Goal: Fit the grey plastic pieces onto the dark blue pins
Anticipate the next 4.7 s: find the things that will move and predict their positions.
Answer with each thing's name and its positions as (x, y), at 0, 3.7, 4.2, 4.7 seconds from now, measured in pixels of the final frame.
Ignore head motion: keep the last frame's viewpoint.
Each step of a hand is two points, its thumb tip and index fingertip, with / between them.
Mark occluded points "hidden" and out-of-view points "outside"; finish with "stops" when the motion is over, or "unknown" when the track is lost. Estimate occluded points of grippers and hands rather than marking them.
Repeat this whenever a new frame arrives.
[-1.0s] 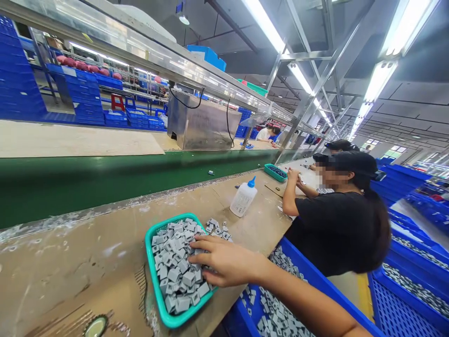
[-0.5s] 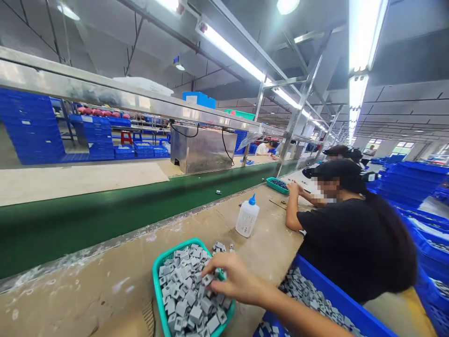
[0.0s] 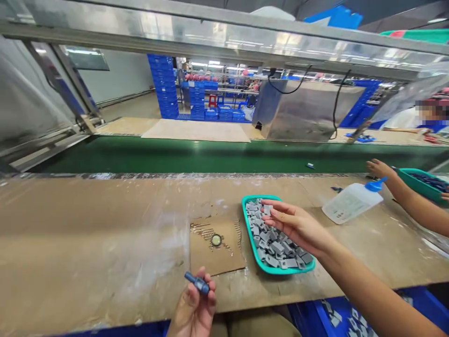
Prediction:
grey plastic piece: hidden hidden (287, 205) (241, 215)
right hand: (270, 210)/(262, 202) (297, 215)/(287, 213) (291, 206)/(279, 198) (242, 222)/(239, 215)

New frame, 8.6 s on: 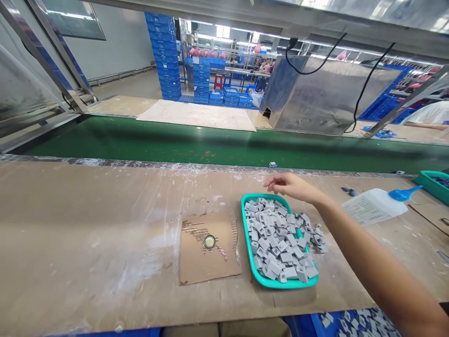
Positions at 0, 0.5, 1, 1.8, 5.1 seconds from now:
grey plastic piece: hidden hidden (254, 222) (204, 247) (279, 177)
dark blue pin: hidden hidden outside (162, 290) hidden
right hand: (270, 188)/(265, 190) (262, 220)/(262, 216) (256, 217)/(249, 212) (208, 247)/(206, 246) (241, 243)/(236, 233)

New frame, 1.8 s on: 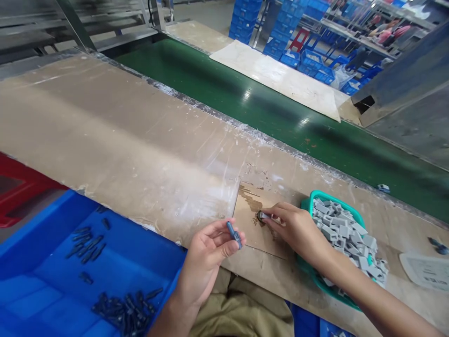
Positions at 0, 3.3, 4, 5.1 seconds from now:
grey plastic piece: (265, 215) (393, 187) (393, 187) hidden
grey plastic piece: hidden (327, 229) (277, 217) (274, 224)
dark blue pin: hidden hidden (240, 255) (243, 240)
right hand: (267, 217)/(261, 214) (335, 237)/(319, 222) (276, 221)/(268, 212) (281, 234)/(284, 222)

